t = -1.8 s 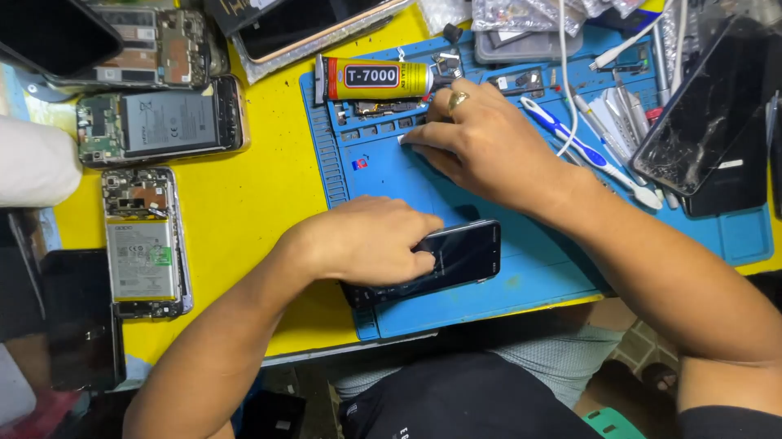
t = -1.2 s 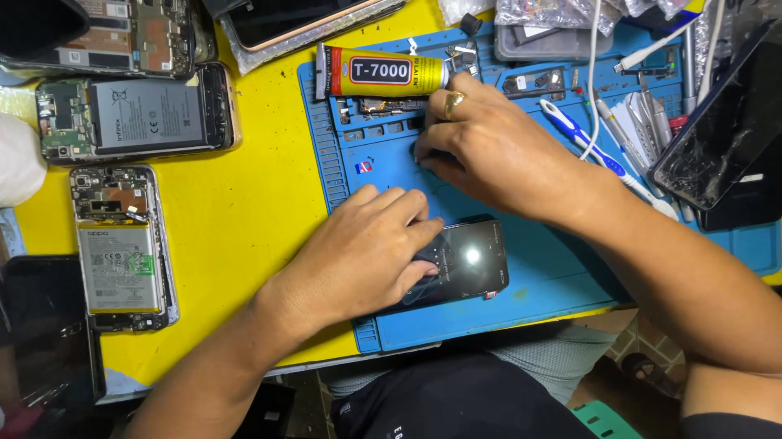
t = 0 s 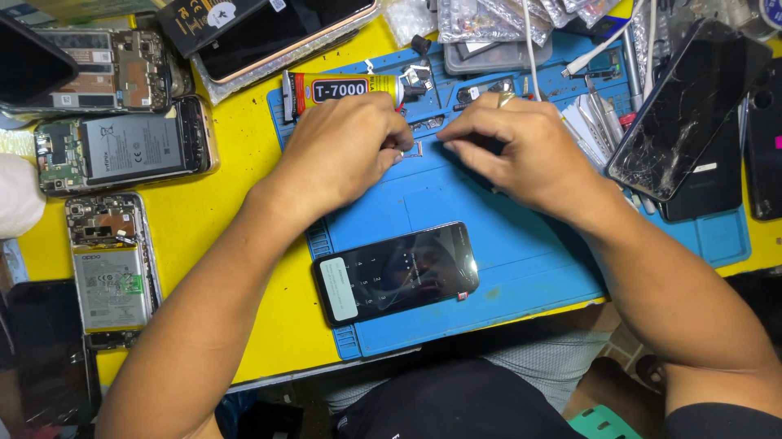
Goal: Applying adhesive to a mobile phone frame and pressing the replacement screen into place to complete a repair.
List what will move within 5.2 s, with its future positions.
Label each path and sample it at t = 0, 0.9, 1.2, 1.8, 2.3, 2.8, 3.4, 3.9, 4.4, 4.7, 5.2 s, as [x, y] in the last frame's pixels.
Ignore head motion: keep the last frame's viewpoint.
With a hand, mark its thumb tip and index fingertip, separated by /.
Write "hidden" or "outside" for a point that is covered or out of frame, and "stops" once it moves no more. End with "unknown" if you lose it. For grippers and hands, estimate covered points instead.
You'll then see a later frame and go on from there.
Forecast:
SIM card tray: [414, 150] [416, 156] [416, 158] [458, 140] [426, 161] [426, 163] [423, 167] [425, 170] [421, 161] [422, 159] [428, 166]
white SIM card: [401, 152] [405, 154] [406, 160] [408, 163] [402, 163] [404, 176] [410, 177] [414, 179] [411, 172] [413, 169] [424, 176]
left hand: [396, 155]/[406, 147] [394, 158]/[403, 146] [396, 162]/[400, 160] [412, 167]/[403, 157] [406, 169]/[396, 152] [413, 184]/[407, 165] [414, 183]/[410, 168] [420, 184]/[416, 171] [417, 180]/[413, 165] [412, 177]/[409, 159] [414, 293]/[386, 233]
right hand: [446, 146]/[441, 138] [428, 162]/[418, 162] [430, 170]/[420, 168] [471, 134]/[458, 140] [429, 170]/[437, 157] [430, 173]/[433, 149] [429, 173]/[435, 152] [430, 170]/[431, 138] [425, 170]/[437, 147] [429, 167]/[438, 144] [439, 169]/[447, 151]

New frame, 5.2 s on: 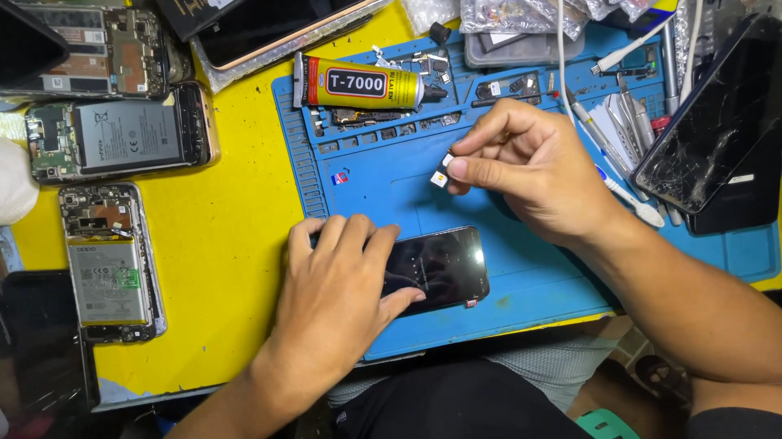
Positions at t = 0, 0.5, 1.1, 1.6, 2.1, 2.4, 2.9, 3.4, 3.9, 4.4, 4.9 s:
smartphone body frame: [413, 276] [427, 287] [430, 284] [430, 282] [431, 281] [430, 282] [429, 280] [428, 283] [417, 285] [392, 258] [399, 246]
black replacement screen: [422, 272] [438, 290] [441, 290] [442, 288] [443, 285] [442, 284] [439, 281] [438, 284] [421, 285] [405, 258] [414, 263]
SIM card tray: [444, 168] [470, 230] [470, 246] [469, 248] [470, 254] hidden hidden hidden hidden hidden hidden
white SIM card: [439, 179] [468, 241] [470, 255] hidden hidden hidden hidden hidden hidden hidden hidden
left hand: [421, 299]/[395, 236] [427, 313]/[415, 283] [429, 308]/[421, 274] [428, 309]/[421, 276] [428, 307]/[422, 277] [429, 307]/[421, 278] [429, 303]/[422, 278] [429, 305]/[422, 276] [425, 306]/[422, 242] [286, 347]/[339, 202] [432, 276]/[398, 197]
right hand: [455, 172]/[466, 153] [486, 239]/[488, 223] [482, 252]/[481, 247] [484, 259]/[477, 252] [485, 267]/[474, 262] [489, 285]/[473, 264] [493, 281]/[468, 269] [488, 292]/[480, 268] [452, 285]/[428, 258] [460, 257]/[447, 227] [425, 325]/[424, 228]

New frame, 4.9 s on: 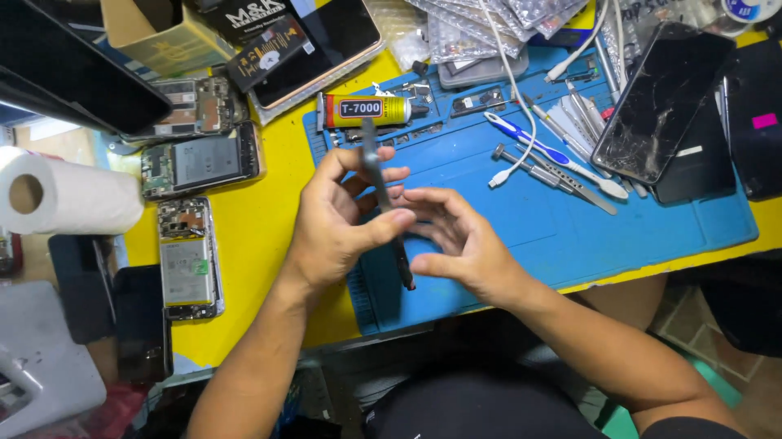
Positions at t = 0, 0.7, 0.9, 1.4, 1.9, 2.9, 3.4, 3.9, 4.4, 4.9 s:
smartphone body frame: [386, 205] [407, 213] [401, 213] [442, 232] [445, 259] [443, 264] stops
black replacement screen: [393, 210] [423, 215] [429, 216] [514, 228] [530, 247] [518, 242] [514, 237] [517, 226] stops
T-7000 glue tube: [363, 111] [363, 111] [363, 111] [363, 111] [363, 111] [363, 111] [363, 111] [404, 169] [461, 248] [517, 225]
black glue cap: [419, 111] [419, 111] [419, 111] [419, 111] [419, 111] [419, 111] [419, 111] [420, 186] [422, 263] [465, 231]
left hand: [407, 218]/[382, 168] [429, 258]/[393, 211] [430, 263]/[390, 214] [459, 289]/[425, 182] [446, 305]/[411, 218] [381, 293]/[370, 245] [354, 305]/[357, 273] [339, 287]/[342, 274] [390, 262]/[391, 263] [438, 216]/[422, 244]
right hand: [411, 266]/[409, 199] [428, 284]/[428, 200] [430, 288]/[431, 202] [530, 282]/[517, 197] [550, 276]/[520, 215] [548, 264]/[506, 204] [518, 258]/[488, 188] unknown

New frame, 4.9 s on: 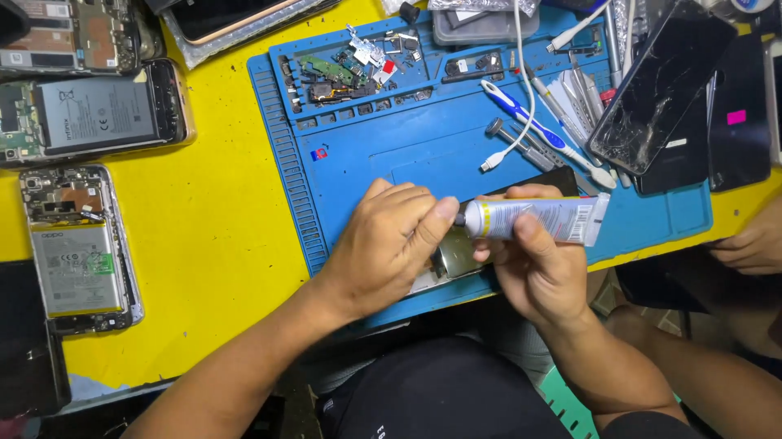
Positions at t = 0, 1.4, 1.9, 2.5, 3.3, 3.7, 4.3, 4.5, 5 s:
smartphone body frame: [450, 261] [450, 261] [450, 261] [423, 252] [409, 248] stops
T-7000 glue tube: [535, 221] [528, 361] [560, 311] [532, 287] [429, 272] stops
black glue cap: [458, 219] [335, 195] stops
left hand: [449, 210]/[421, 241] [415, 345]/[409, 366] [277, 277]/[267, 274] [370, 311]/[338, 294] [357, 287]/[316, 286] [355, 279]/[313, 283] stops
right hand: [521, 220]/[516, 194] [508, 378]/[515, 349] [552, 321]/[541, 292] [499, 295]/[507, 262] [404, 281]/[409, 246] [411, 280]/[414, 248] stops

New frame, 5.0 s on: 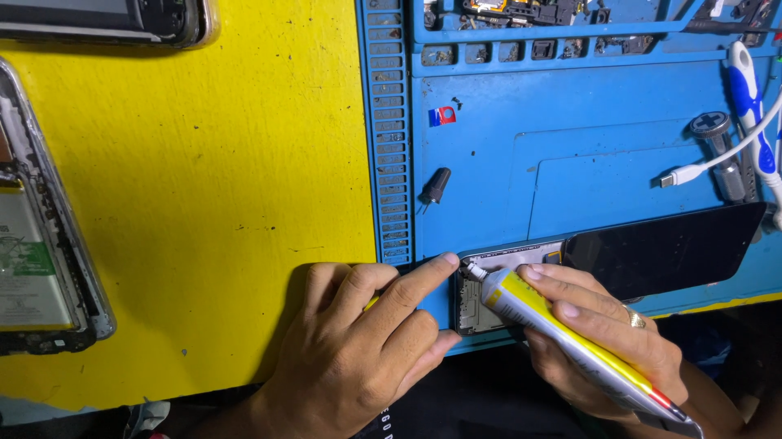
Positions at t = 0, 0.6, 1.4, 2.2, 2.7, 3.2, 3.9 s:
T-7000 glue tube: [586, 345] [582, 349] [574, 359] [562, 371] [562, 374] [565, 384] [567, 382]
right hand: [526, 335]/[558, 308] [515, 336]/[555, 311] [513, 355]/[542, 323] [511, 379]/[535, 340] [514, 388]/[532, 341] [522, 400]/[539, 356] [511, 382]/[534, 349]

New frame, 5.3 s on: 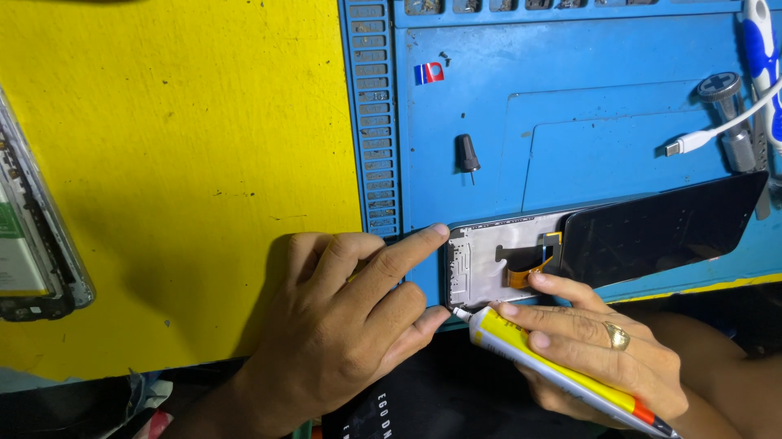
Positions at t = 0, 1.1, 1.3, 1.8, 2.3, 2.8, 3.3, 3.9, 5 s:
T-7000 glue tube: [569, 368] [586, 361] [589, 358] [588, 343] [596, 326] [607, 320] [623, 323] [664, 309] [561, 325]
left hand: [449, 297]/[393, 313] [450, 297]/[394, 310] [450, 297]/[394, 310] [442, 293]/[465, 283] [441, 303]/[474, 277] [442, 306]/[466, 279] [442, 302]/[468, 283] [479, 362]/[466, 272] [483, 348]/[464, 265]
right hand: [522, 379]/[527, 338] [522, 357]/[532, 323] [523, 357]/[532, 321] [534, 355]/[519, 305] [534, 344]/[510, 286] [550, 357]/[518, 273] [568, 358]/[537, 273] [620, 332]/[625, 264] [521, 348]/[530, 276]

